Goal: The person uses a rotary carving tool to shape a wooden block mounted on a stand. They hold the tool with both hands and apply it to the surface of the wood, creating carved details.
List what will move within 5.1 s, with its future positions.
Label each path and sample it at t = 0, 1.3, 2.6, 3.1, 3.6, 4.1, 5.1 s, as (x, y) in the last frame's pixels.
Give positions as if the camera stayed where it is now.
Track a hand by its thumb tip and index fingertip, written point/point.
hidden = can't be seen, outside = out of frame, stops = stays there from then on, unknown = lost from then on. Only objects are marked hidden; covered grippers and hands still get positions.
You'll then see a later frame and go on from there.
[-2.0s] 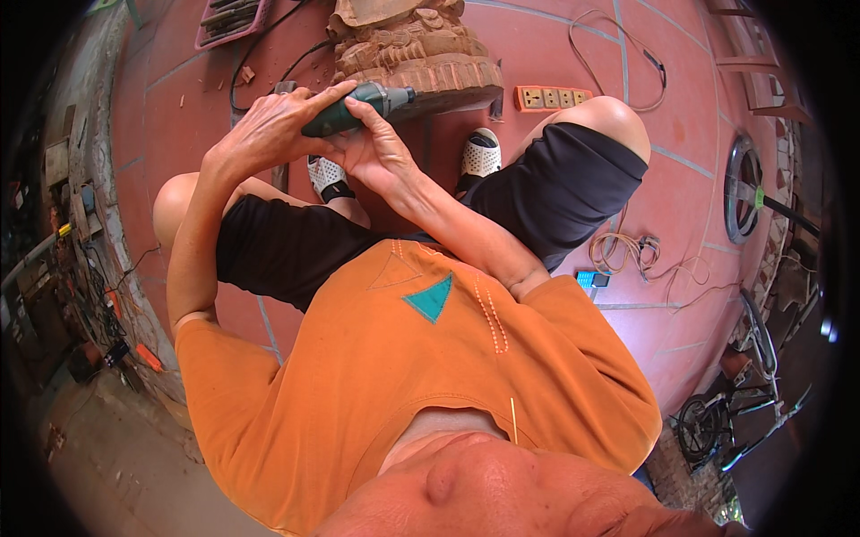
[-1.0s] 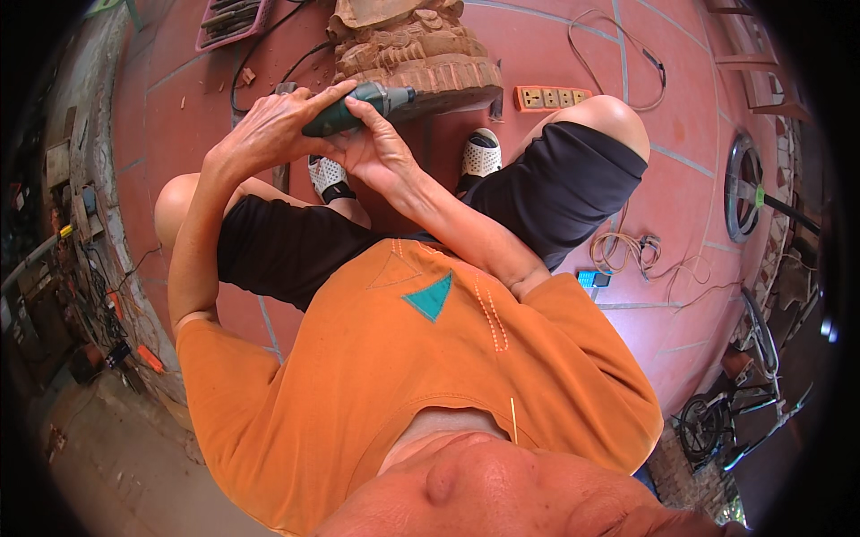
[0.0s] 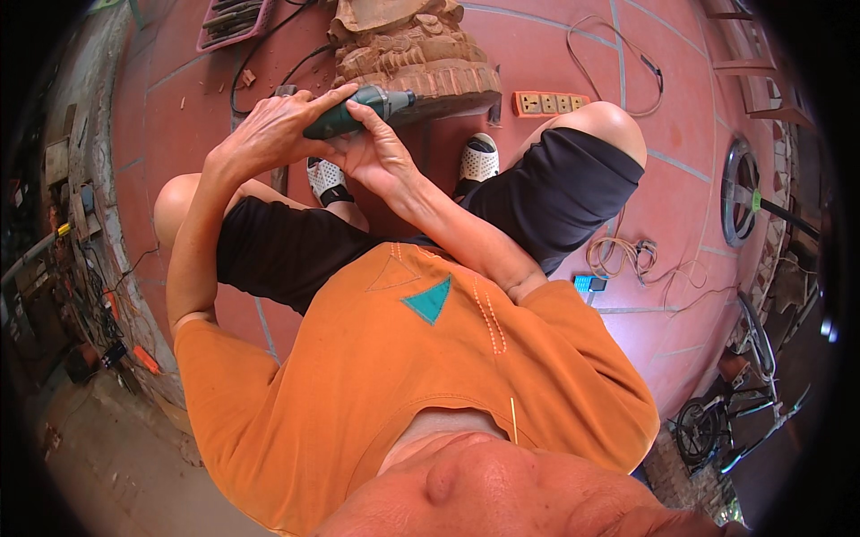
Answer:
green rotary carving tool: (353, 113) (352, 111) (357, 108) (357, 107) (356, 106) (357, 102) (358, 94)
left hand: (324, 152)/(356, 82) (322, 148)/(356, 81) (325, 144)/(359, 80) (325, 143)/(361, 78) (328, 140)/(361, 77) (328, 136)/(361, 73) (327, 128)/(358, 65)
right hand: (352, 106)/(340, 97) (351, 106)/(339, 97) (355, 102)/(341, 91) (356, 100)/(342, 90) (357, 99)/(344, 88) (356, 96)/(344, 86) (357, 86)/(345, 78)

